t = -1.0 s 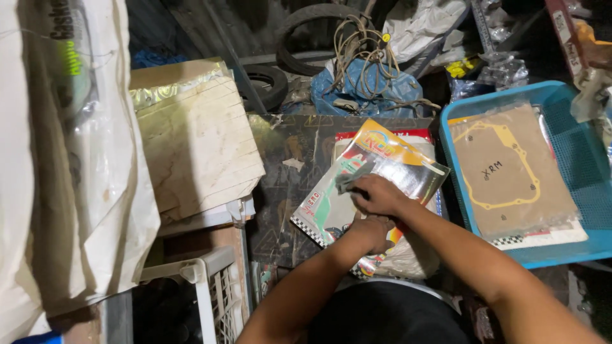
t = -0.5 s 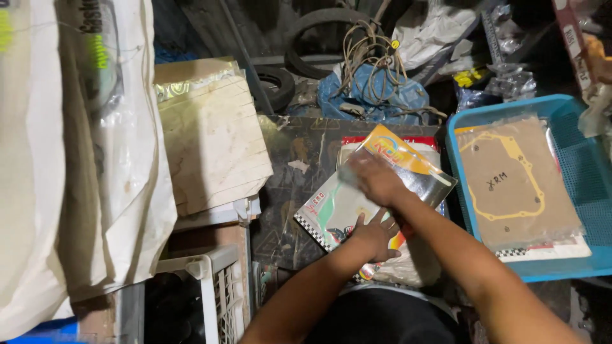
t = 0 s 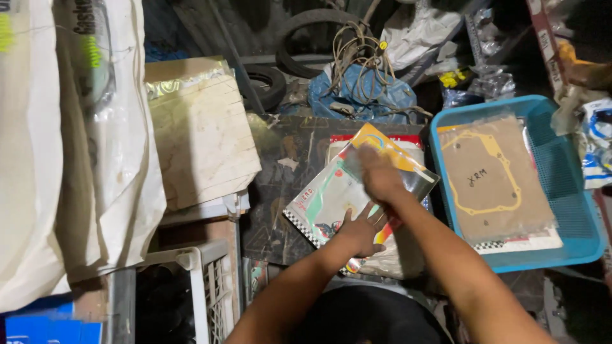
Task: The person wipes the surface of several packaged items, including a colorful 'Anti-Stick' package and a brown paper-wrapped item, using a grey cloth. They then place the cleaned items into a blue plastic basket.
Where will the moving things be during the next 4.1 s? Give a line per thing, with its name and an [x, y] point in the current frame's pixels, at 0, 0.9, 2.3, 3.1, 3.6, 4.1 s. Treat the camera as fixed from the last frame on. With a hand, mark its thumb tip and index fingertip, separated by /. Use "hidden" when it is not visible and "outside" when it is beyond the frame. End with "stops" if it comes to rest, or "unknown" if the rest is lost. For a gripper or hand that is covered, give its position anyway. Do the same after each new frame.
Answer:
grey cloth: [356, 162] [349, 170] [333, 232] [376, 206] [372, 206] [389, 225]
left hand: [384, 248]/[385, 218] [295, 200]/[295, 193] [308, 210]/[283, 213] [334, 231]/[329, 209] [336, 225]/[330, 205] [383, 230]/[368, 201]
right hand: [362, 170]/[359, 147] [336, 182]/[338, 162] [342, 248]/[330, 241] [364, 231]/[372, 209] [373, 222]/[378, 207] [399, 223]/[389, 213]

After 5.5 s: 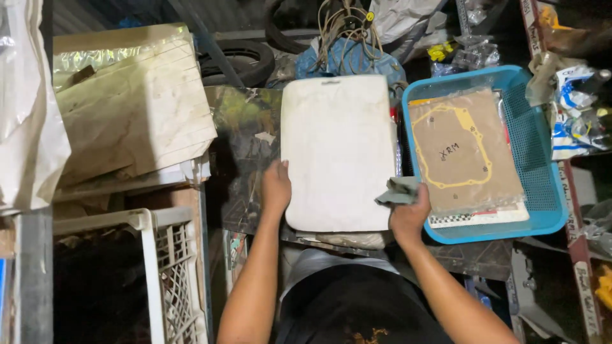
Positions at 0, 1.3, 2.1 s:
grey cloth: [399, 191] [322, 139] [354, 137]
left hand: [281, 161]/[289, 170] [351, 217]/[347, 188] [353, 217]/[352, 182]
right hand: [397, 186]/[400, 182] [306, 162]/[304, 148] [337, 152]/[339, 131]

